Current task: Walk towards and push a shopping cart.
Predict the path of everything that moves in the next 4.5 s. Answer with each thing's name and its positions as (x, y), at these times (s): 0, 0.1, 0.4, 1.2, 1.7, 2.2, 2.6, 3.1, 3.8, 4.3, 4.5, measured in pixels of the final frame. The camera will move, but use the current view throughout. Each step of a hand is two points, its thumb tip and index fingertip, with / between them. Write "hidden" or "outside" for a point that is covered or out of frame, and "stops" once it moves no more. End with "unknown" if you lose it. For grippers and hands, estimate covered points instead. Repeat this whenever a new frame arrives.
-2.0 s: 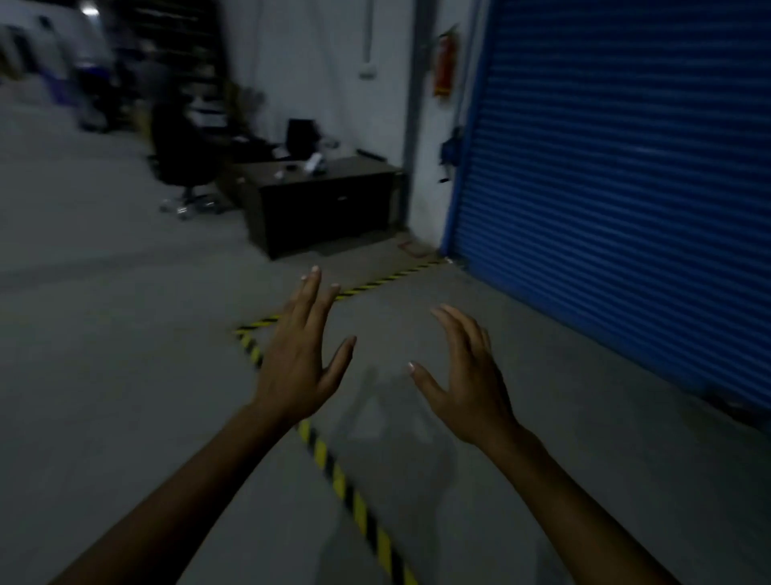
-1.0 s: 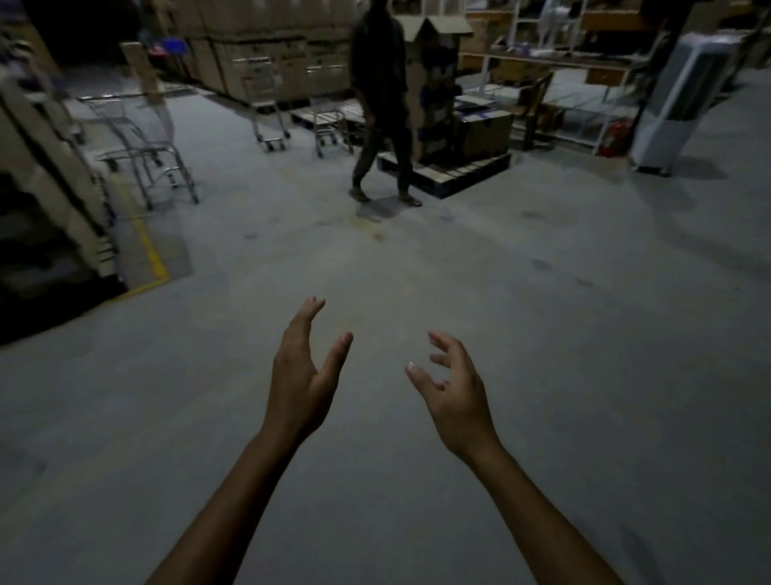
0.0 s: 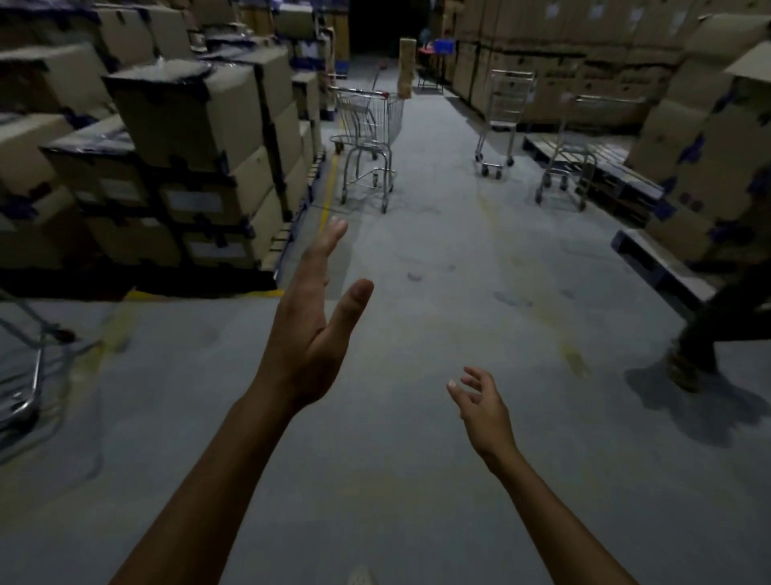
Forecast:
metal shopping cart with red corners: (369, 135) (369, 135) (369, 135) (369, 135) (369, 135) (369, 135) (369, 135) (377, 133) (390, 137) (420, 148) (437, 153)
left hand: (361, 268)/(341, 216) (357, 208)/(341, 179) (363, 199)/(348, 194) (372, 73)/(365, 69) (359, 96)/(355, 99) (362, 77)/(358, 77) (355, 64)/(354, 59) (347, 90)/(346, 89) (358, 93)/(354, 96) (377, 98)/(372, 103) (387, 101)/(383, 105)
right hand: (445, 371)/(458, 356) (427, 305)/(439, 295) (397, 172)/(407, 161) (380, 136)/(383, 137) (366, 69)/(369, 68) (374, 62)/(375, 65) (367, 79)/(370, 78) (365, 92)/(372, 95) (377, 93)/(383, 100) (394, 101)/(400, 109) (402, 105)/(407, 112)

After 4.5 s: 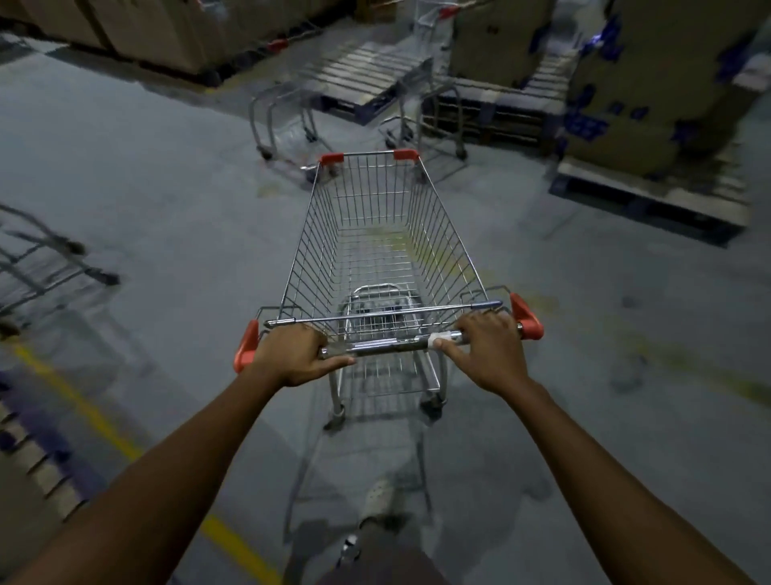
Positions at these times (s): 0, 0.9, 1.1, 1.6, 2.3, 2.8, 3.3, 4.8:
metal shopping cart with red corners: (381, 268) (667, 286) (763, 316) outside outside outside hidden hidden
left hand: (354, 357)/(314, 360) (624, 308)/(587, 285) (719, 330)/(677, 301) outside outside outside unknown
right hand: (436, 338)/(456, 340) (725, 354)/(736, 374) outside outside outside outside unknown

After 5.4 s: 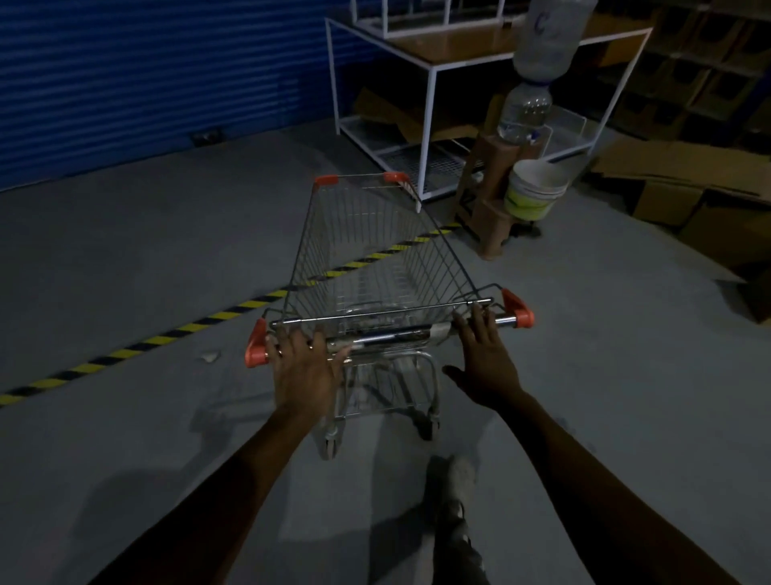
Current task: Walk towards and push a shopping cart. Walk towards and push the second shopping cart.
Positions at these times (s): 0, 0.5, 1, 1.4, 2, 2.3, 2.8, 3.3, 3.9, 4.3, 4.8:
metal shopping cart with red corners: (376, 277) (401, 153) (390, 96) (385, 69) (391, 53) (388, 57) hidden hidden hidden hidden hidden
left hand: (343, 350)/(316, 337) (373, 223)/(353, 204) (377, 133)/(366, 135) (382, 113)/(369, 106) (382, 90)/(371, 86) (355, 65)/(342, 65) (335, 115)/(316, 130) (331, 342)/(337, 375) unknown
right hand: (444, 365)/(460, 309) (440, 216)/(446, 181) (428, 148)/(432, 116) (423, 116)/(424, 89) (409, 96)/(410, 78) (373, 109)/(361, 97) (346, 193)/(317, 196) (291, 220)/(238, 232) outside unknown

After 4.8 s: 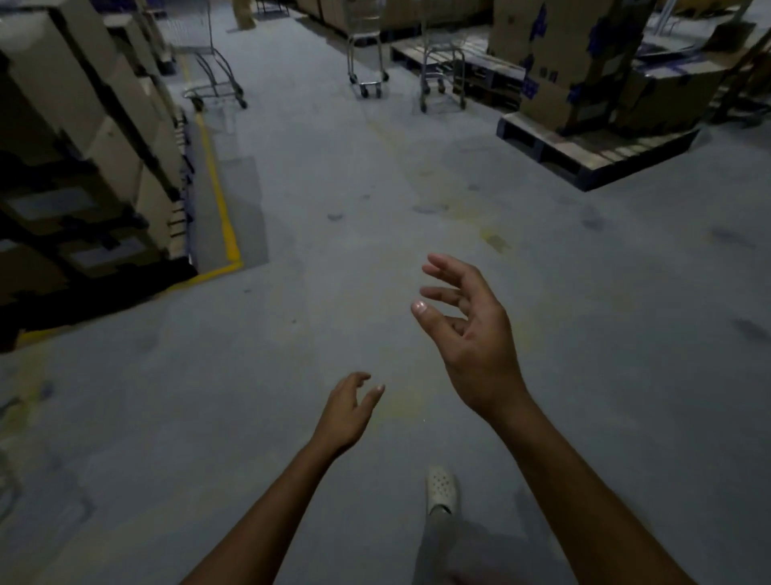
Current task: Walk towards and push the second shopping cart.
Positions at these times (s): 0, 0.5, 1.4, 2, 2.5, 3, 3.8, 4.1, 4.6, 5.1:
left hand: (382, 382)/(372, 374) (359, 77)/(354, 68) (318, 90)/(313, 96) outside (261, 24)/(259, 30) outside outside outside outside outside
right hand: (417, 303)/(432, 257) (398, 204)/(400, 195) (323, 12)/(324, 4) (297, 28)/(297, 26) outside outside outside outside outside outside

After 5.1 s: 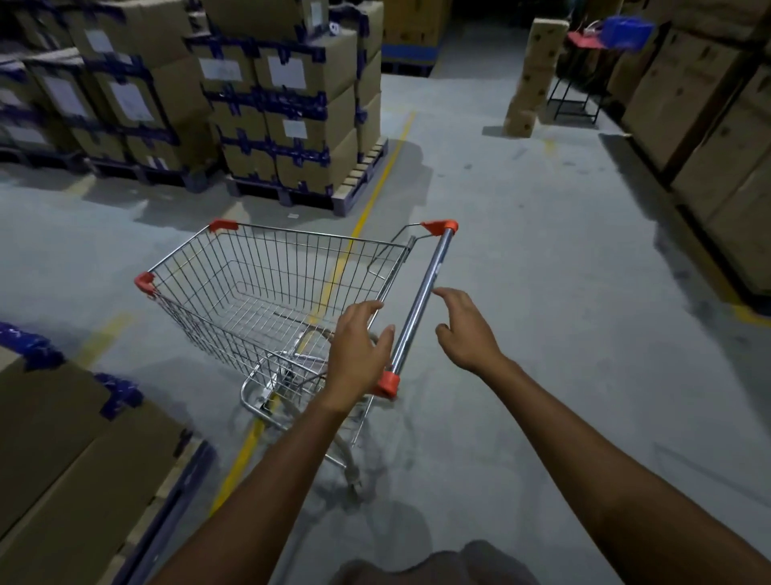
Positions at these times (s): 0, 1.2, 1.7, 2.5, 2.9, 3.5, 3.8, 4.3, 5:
metal shopping cart with red corners: (295, 314) (294, 375) (285, 536) outside outside hidden hidden hidden hidden
left hand: (391, 322)/(383, 301) (514, 449)/(501, 495) outside outside unknown
right hand: (443, 322)/(436, 286) (499, 380)/(489, 368) (592, 492)/(572, 489) outside outside unknown

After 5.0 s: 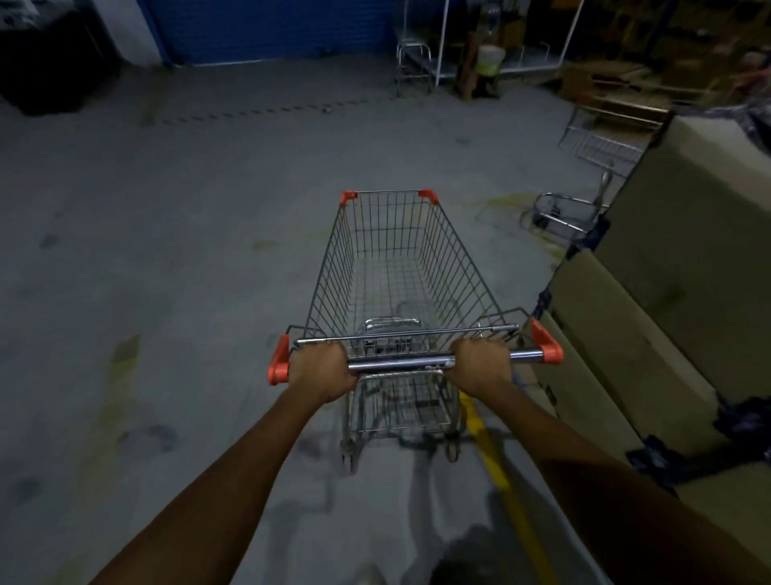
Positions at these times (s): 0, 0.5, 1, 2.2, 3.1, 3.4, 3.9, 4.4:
metal shopping cart with red corners: (395, 292) (392, 162) (382, 104) (370, 32) (359, 5) outside outside outside
left hand: (354, 364)/(337, 363) (361, 205)/(341, 211) (367, 132)/(350, 139) (357, 48)/(348, 52) (351, 17)/(347, 15) (353, 10)/(348, 9) (354, 9)/(349, 1) (358, 2)/outside
right hand: (444, 359)/(458, 352) (403, 210)/(412, 206) (388, 122)/(400, 134) (377, 47)/(384, 50) (367, 25)/(373, 14) (367, 11)/(372, 6) (367, 1)/(371, 1) outside

